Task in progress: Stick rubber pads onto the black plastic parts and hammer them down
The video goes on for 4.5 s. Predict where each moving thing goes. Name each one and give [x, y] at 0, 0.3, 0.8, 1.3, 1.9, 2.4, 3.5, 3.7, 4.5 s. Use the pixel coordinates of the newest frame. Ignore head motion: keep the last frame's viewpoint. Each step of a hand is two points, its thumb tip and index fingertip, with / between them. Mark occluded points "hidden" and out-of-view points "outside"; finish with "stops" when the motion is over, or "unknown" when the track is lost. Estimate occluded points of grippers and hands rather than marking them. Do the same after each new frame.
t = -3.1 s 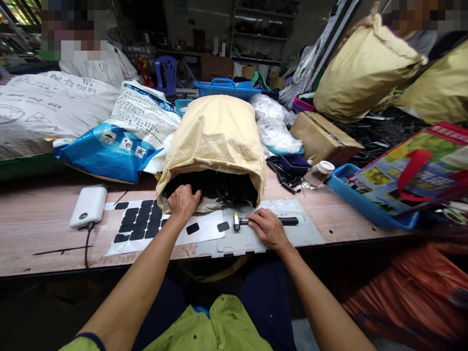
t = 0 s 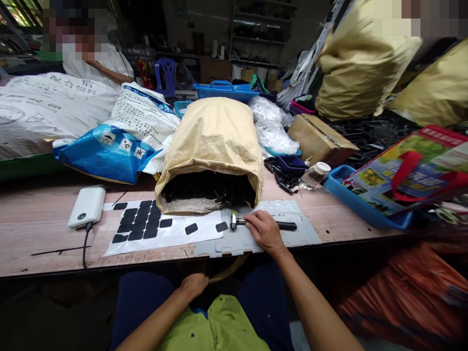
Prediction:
small hammer with black handle: [263, 224] [263, 224] [263, 224] [263, 224] [245, 228] [245, 235] [264, 222] stops
black plastic part: hidden hidden [218, 202] [210, 225] [210, 226] [209, 225] hidden hidden hidden
left hand: [211, 269]/[214, 262] [236, 261]/[237, 260] [218, 206]/[214, 204] [213, 228]/[211, 224] stops
right hand: [249, 222]/[244, 218] [248, 222]/[245, 218] [249, 222]/[245, 218] [248, 222]/[245, 218] [228, 222]/[218, 213] [231, 226]/[222, 220] [249, 220]/[245, 216] stops

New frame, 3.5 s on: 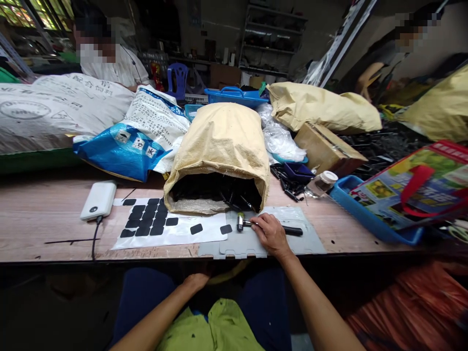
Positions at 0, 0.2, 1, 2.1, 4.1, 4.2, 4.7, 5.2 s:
small hammer with black handle: [268, 227] [269, 227] [269, 227] [247, 235] [265, 229] stops
black plastic part: hidden hidden [227, 215] [214, 226] hidden hidden hidden hidden
right hand: [254, 224]/[250, 220] [254, 224]/[250, 220] [253, 224]/[250, 220] [231, 228]/[222, 220] [251, 226]/[246, 221] stops

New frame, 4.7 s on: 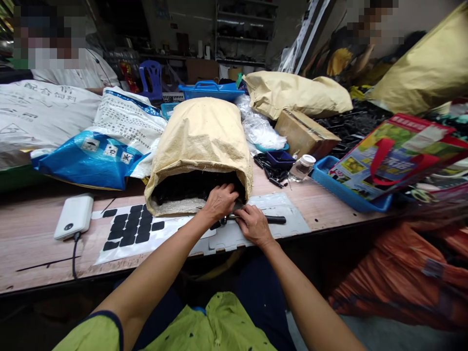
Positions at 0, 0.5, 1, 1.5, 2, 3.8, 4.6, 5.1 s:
small hammer with black handle: [253, 219] [253, 218] [252, 217] [234, 229] [238, 230] [254, 216] stops
black plastic part: hidden hidden hidden hidden hidden hidden [208, 207] [205, 226]
left hand: [235, 200]/[236, 201] [198, 227]/[200, 222] [203, 228]/[201, 223] [201, 228]/[201, 222] [201, 228]/[200, 223] [216, 272]/[218, 268] [206, 210]/[206, 208] [207, 228]/[207, 223]
right hand: [238, 218]/[235, 214] [238, 217]/[235, 214] [237, 215]/[234, 212] [219, 221]/[210, 212] [221, 220]/[212, 213] [239, 215]/[235, 211] stops

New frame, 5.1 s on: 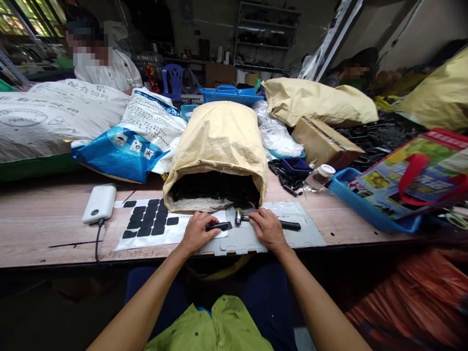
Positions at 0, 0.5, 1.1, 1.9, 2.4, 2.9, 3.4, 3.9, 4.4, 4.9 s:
small hammer with black handle: [267, 221] [253, 228] [257, 231] [266, 223] stops
left hand: [219, 229]/[219, 224] [218, 231]/[218, 224] [218, 231]/[218, 225] [217, 238]/[220, 234] [213, 261]/[216, 255] [221, 280]/[223, 276] [243, 207]/[242, 206] [235, 210]/[231, 209] [217, 228]/[217, 224] [218, 230]/[217, 224]
right hand: [251, 219]/[248, 215] [237, 221]/[228, 214] [242, 224]/[233, 218] [252, 221]/[247, 217] [252, 221]/[248, 217] [252, 221]/[248, 218] [253, 223]/[248, 219] [254, 228]/[250, 222] [253, 226]/[250, 222] [251, 222]/[248, 221]

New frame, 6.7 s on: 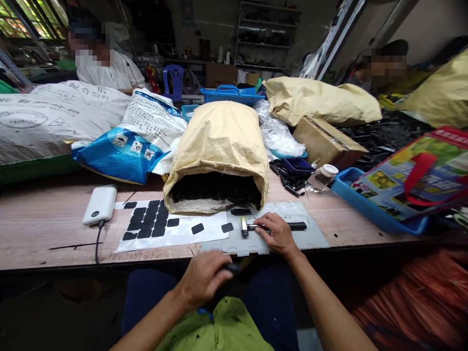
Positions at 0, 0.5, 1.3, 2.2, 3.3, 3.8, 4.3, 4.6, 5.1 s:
small hammer with black handle: [273, 226] [274, 226] [273, 227] [272, 227] [257, 237] [268, 225] stops
black plastic part: [241, 212] [241, 212] [235, 206] [217, 226] [217, 226] [218, 225] [217, 223] [224, 246] hidden
right hand: [257, 226]/[255, 224] [257, 227]/[255, 224] [258, 232]/[256, 225] [258, 227]/[256, 225] [239, 225]/[231, 217] [252, 220]/[248, 217] stops

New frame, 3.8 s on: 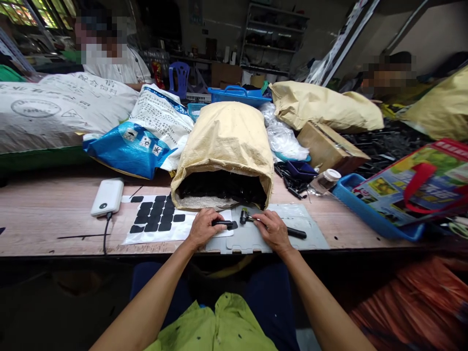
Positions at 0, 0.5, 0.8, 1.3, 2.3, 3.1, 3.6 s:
small hammer with black handle: [272, 225] [273, 226] [273, 226] [272, 225] [273, 226] [272, 226] [262, 230]
black plastic part: [223, 223] [222, 221] [230, 244] hidden hidden hidden hidden
black plastic part: hidden hidden hidden hidden [220, 204] [221, 222] [221, 224]
left hand: [225, 226]/[224, 223] [224, 221]/[224, 221] [229, 248]/[232, 246] [221, 256]/[218, 253] [221, 207]/[219, 203] [223, 225]/[222, 222] [224, 228]/[224, 222]
right hand: [257, 220]/[253, 217] [256, 221]/[253, 217] [256, 220]/[254, 217] [256, 220]/[254, 217] [256, 221]/[254, 217] [256, 220]/[254, 217] [245, 219]/[237, 212]

